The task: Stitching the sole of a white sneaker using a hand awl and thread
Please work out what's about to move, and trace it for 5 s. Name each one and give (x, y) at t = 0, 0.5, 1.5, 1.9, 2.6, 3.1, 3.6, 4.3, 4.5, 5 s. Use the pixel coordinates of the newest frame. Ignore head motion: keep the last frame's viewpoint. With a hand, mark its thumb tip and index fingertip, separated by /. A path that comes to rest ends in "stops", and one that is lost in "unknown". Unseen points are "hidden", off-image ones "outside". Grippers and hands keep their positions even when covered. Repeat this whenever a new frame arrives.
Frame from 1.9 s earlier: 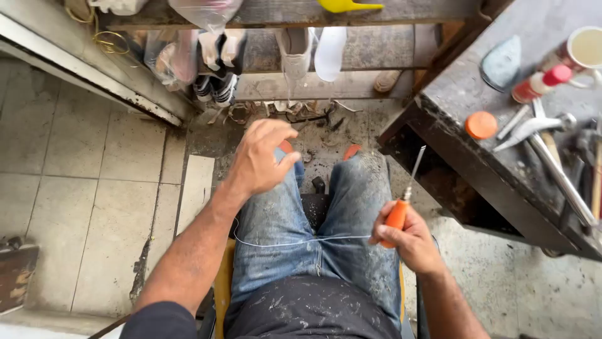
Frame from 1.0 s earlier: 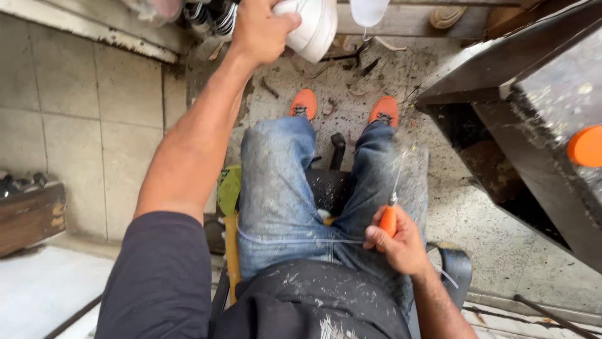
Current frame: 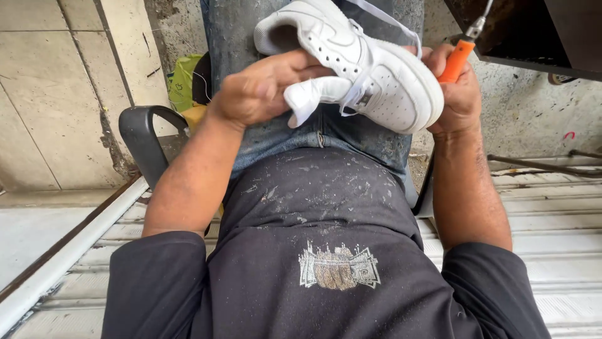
white sneaker: (353, 66) (342, 43) (374, 2) (333, 63) (332, 82) (330, 69) (326, 64) (324, 46) (322, 46) (319, 43)
orange-handled awl: (463, 51) (517, 51) outside (391, 92) (411, 152) (402, 135) (403, 127) (372, 76) (368, 74) (376, 74)
left hand: (273, 97)/(341, 56) outside/(369, 22) outside (321, 70)/(322, 47) (301, 94)/(323, 84) (306, 87)/(319, 78) (307, 81)/(315, 63) (307, 77)/(315, 65) (307, 76)/(316, 64) (305, 77)/(312, 68)
right hand: (424, 89)/(436, 75) (466, 55)/outside (541, 159)/(572, 159) (354, 114)/(372, 116) (407, 170)/(410, 139) (399, 153)/(400, 127) (400, 144)/(400, 119) (401, 108)/(376, 82) (412, 111)/(376, 81) (399, 108)/(382, 83)

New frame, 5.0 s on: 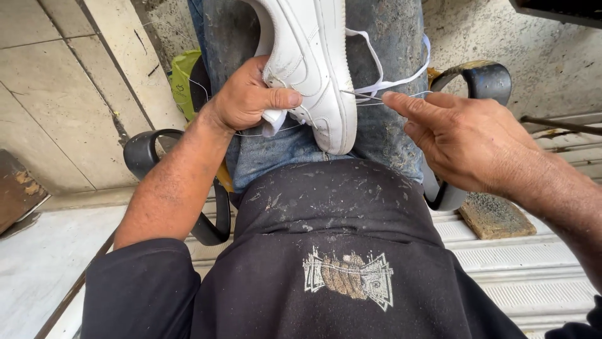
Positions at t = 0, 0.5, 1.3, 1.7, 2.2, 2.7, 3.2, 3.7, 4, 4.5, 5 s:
white sneaker: (310, 66) (310, 64) (313, 59) (311, 58) (313, 59) (328, 78) (324, 70) (324, 70) (324, 70) (324, 70) (329, 80)
orange-handled awl: (379, 98) (371, 99) hidden hidden hidden (469, 93) (412, 79) (412, 79) (412, 79) (412, 79) (453, 104)
white thread: (290, 128) (290, 128) (290, 128) (290, 128) (290, 128) (290, 128) (267, 213) (246, 202) (292, 188) (238, 160) hidden
left hand: (300, 100)/(307, 86) (297, 100)/(303, 86) (293, 100)/(304, 83) (293, 98)/(304, 83) (298, 96)/(312, 76) (321, 80)/(310, 67) (253, 234)/(256, 236) (93, 229)/(8, 204) (286, 218)/(287, 214) (216, 168)/(232, 153) (341, 82)/(322, 90)
right hand: (408, 128)/(389, 96) (402, 127)/(382, 99) (395, 119)/(340, 90) (379, 124)/(333, 88) (349, 117)/(333, 93) (356, 74)/(379, 74) (288, 254)/(267, 205) (351, 270)/(352, 259) (308, 208)/(335, 215) (334, 135)/(331, 112) (364, 71)/(362, 73)

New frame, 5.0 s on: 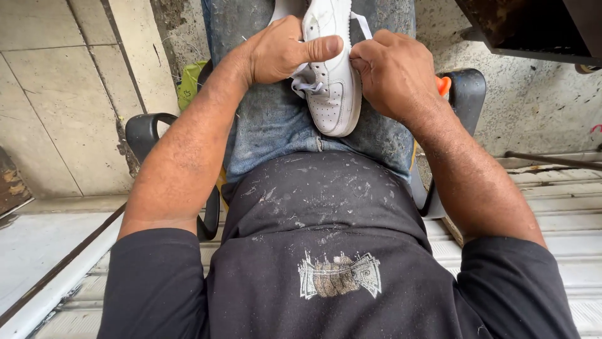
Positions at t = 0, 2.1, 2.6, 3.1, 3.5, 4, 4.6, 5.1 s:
white sneaker: (329, 61) (323, 58) (330, 43) (329, 57) (328, 65) (327, 62) (326, 57) (323, 53)
orange-handled awl: (440, 85) (451, 96) (527, 152) outside (426, 127) (411, 117) (384, 87) (368, 88)
white thread: hidden (262, 39) (316, 52) (392, 71) stops
left hand: (341, 45)/(323, 65) outside/(244, 26) (330, 35)/(328, 11) (305, 74)/(325, 58) (324, 88)/(332, 58) (313, 92)/(323, 61) (307, 87)/(323, 66) (304, 86)/(314, 77)
right hand: (361, 56)/(359, 61) (375, 76)/(361, 43) unknown

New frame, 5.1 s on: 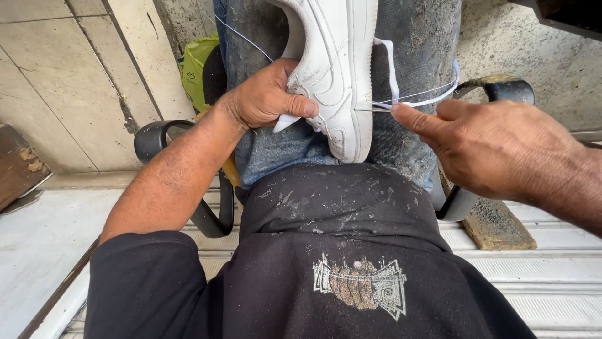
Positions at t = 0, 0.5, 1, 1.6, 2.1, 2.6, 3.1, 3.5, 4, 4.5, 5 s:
white sneaker: (339, 73) (338, 73) (338, 73) (342, 76) (368, 80) (358, 71) (363, 96) (357, 102) (354, 97) (353, 89) (353, 97)
orange-handled awl: (388, 110) (424, 125) (420, 126) (468, 129) (514, 132) (504, 135) (495, 138) (484, 142) (479, 139) (465, 147) (522, 102)
white thread: (414, 94) (414, 94) (414, 94) (414, 94) (414, 94) (238, 23) (215, 82) (217, 81) (224, 77) (242, 71) (394, 82)
left hand: (316, 113)/(327, 99) (318, 112)/(328, 97) (318, 110)/(329, 94) (327, 112)/(342, 97) (374, 99)/(367, 82) outside/(145, 5) (375, 122)/(321, 90) (376, 88)/(343, 101) (356, 92)/(360, 90) (368, 109)/(355, 84) (362, 101)/(358, 90)
right hand: (441, 147)/(402, 107) (431, 155)/(392, 114) (427, 153)/(388, 113) (416, 144)/(371, 107) (398, 95)/(405, 95) (404, 102)/(401, 98) (397, 101)/(397, 96) (392, 97)/(396, 102) (393, 104)/(389, 99) (395, 105)/(394, 100) (365, 113)/(425, 100)

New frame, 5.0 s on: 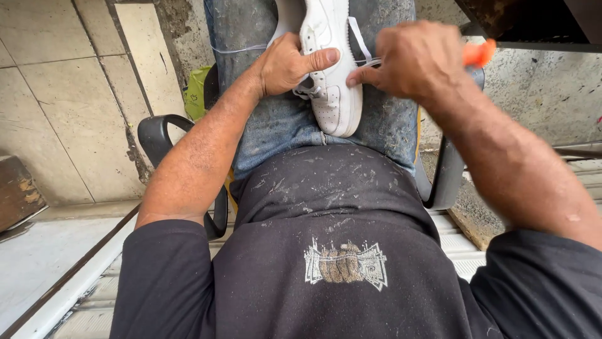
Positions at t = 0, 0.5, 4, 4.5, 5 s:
orange-handled awl: (470, 54) (454, 137) hidden hidden hidden
white thread: (367, 62) (396, 49) (168, 80) (273, 14) (370, 70)
right hand: (344, 83)/(394, 69) (402, 101)/(414, 69) (337, 100)/(374, 78) (343, 89)/(375, 67) (342, 87)/(373, 65)

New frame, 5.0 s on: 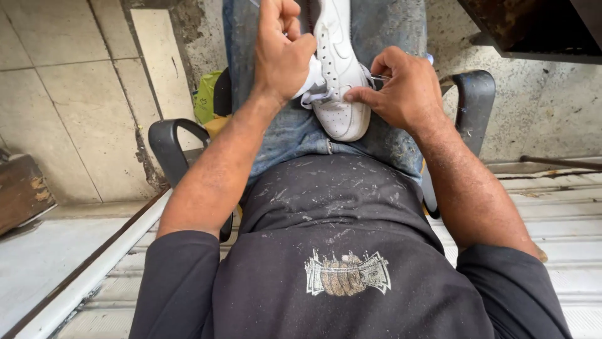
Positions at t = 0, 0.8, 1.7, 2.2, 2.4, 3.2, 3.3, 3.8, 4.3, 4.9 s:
white sneaker: (336, 61) (334, 61) (331, 62) (330, 65) (327, 67) (320, 70) (320, 68) (323, 69) (326, 67) (353, 58)
orange-handled awl: hidden (415, 138) (412, 121) (388, 97) (380, 97) (365, 105) (364, 105) (364, 106) hidden hidden
white thread: (376, 79) (275, 21) stops
left hand: (306, 39)/(295, 22) (327, 89)/(337, 75) (322, 93)/(331, 74) (325, 92)/(331, 72) (324, 95)/(330, 78) (308, 97)/(320, 85) (308, 98)/(323, 85) (310, 99)/(325, 84) (314, 96)/(330, 84) (366, 70)/(359, 47)
right hand: (347, 96)/(380, 74) (413, 152)/(413, 119) (418, 134)/(404, 105) (419, 122)/(397, 97) (416, 126)/(389, 95) (397, 133)/(372, 104) (395, 135)/(373, 106) (389, 138)/(372, 106) (371, 125)/(357, 100) (390, 73)/(392, 73)

